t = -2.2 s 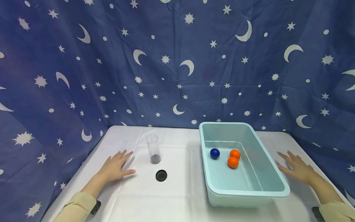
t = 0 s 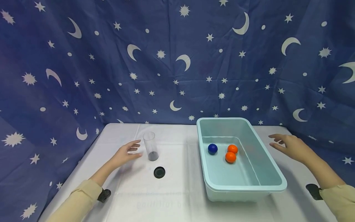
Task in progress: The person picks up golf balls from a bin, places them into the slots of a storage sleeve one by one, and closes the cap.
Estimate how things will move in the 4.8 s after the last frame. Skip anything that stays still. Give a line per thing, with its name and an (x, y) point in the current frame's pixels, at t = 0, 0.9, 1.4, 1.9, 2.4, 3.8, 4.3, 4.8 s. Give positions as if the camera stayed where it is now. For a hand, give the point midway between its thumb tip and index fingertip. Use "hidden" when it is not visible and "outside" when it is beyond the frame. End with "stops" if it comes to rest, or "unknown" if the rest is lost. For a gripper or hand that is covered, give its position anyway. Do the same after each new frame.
clear plastic tube sleeve: (151, 146) (151, 146) (151, 146) (151, 146) (154, 146) (166, 143) (171, 143) (173, 142)
left hand: (141, 147) (148, 144) (151, 142) (151, 142) (154, 142) (169, 139) (173, 139) (175, 137)
right hand: (268, 142) (251, 128) (235, 129) (222, 131) (217, 134) (208, 145) (208, 148) (209, 150)

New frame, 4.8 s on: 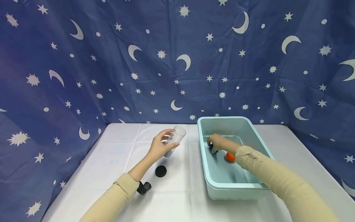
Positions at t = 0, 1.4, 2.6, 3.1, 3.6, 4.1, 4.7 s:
clear plastic tube sleeve: (174, 141) (177, 139) (180, 138) (182, 139) (184, 141) (184, 141) (180, 145)
blue golf ball: (212, 147) (213, 141) (205, 129) (198, 129) (195, 129) (183, 142) (173, 153)
left hand: (176, 137) (180, 136) (183, 134) (185, 136) (187, 137) (187, 136) (182, 140)
right hand: (210, 149) (210, 140) (204, 127) (197, 126) (193, 129) (195, 128) (203, 132)

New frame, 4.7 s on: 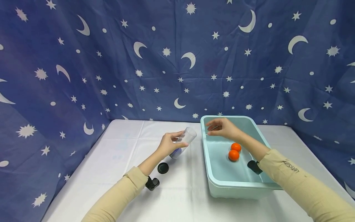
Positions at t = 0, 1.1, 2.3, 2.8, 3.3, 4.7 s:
orange golf ball: (234, 155) (234, 155) (234, 156) hidden hidden (215, 129)
right hand: (206, 130) (219, 143) (230, 154) unknown

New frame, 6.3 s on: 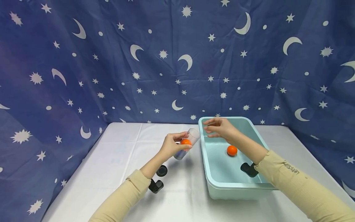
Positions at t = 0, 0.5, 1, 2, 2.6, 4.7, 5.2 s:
right hand: (204, 126) (208, 128) (212, 129) (221, 134) (225, 141) (230, 148) unknown

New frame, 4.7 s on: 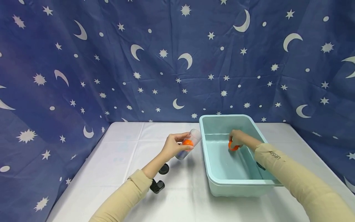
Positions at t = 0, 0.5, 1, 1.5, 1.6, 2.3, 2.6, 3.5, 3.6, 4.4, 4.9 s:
clear plastic tube sleeve: (188, 144) (188, 144) (187, 145) (188, 144) (189, 144) (189, 144) (189, 144) (186, 146) (184, 146) (171, 146) (163, 145)
blue golf ball: (183, 152) (182, 152) (182, 153) (183, 152) (184, 152) (184, 152) (184, 152) (181, 154) (179, 154) (168, 154) (162, 153)
orange golf ball: (187, 145) (187, 145) (187, 145) (188, 145) (188, 145) (188, 145) (189, 145) (185, 146) (184, 146) (171, 146) (163, 145)
orange golf ball: (234, 146) (231, 141) (229, 136) (226, 127) (225, 126) (213, 125) (205, 129) (190, 138) (188, 138) (174, 137) (164, 138)
left hand: (191, 139) (191, 139) (189, 140) (190, 139) (191, 139) (191, 139) (192, 139) (189, 140) (187, 139) (173, 138) (164, 140)

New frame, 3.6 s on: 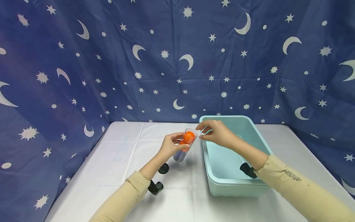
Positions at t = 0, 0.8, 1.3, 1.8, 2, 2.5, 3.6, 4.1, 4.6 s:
clear plastic tube sleeve: (185, 146) (172, 145) (164, 145) (152, 149) (148, 150) (145, 149) stops
blue golf ball: (180, 154) (169, 154) (162, 153) (151, 158) (148, 158) (147, 156) stops
orange golf ball: (184, 146) (172, 145) (164, 145) (152, 150) (148, 150) (145, 149) stops
orange golf ball: (189, 138) (174, 137) (165, 137) (153, 142) (148, 142) (143, 142) stops
round black cap: (164, 168) (164, 168) (164, 168) (164, 168) (162, 168) (162, 168) (163, 168) (162, 166) (161, 159)
left hand: (187, 139) (174, 138) (164, 140) (152, 143) (149, 144) (144, 144) stops
right hand: (198, 134) (185, 146) (169, 161) (161, 167) (161, 166) (159, 163) (160, 168) (160, 168) (157, 160)

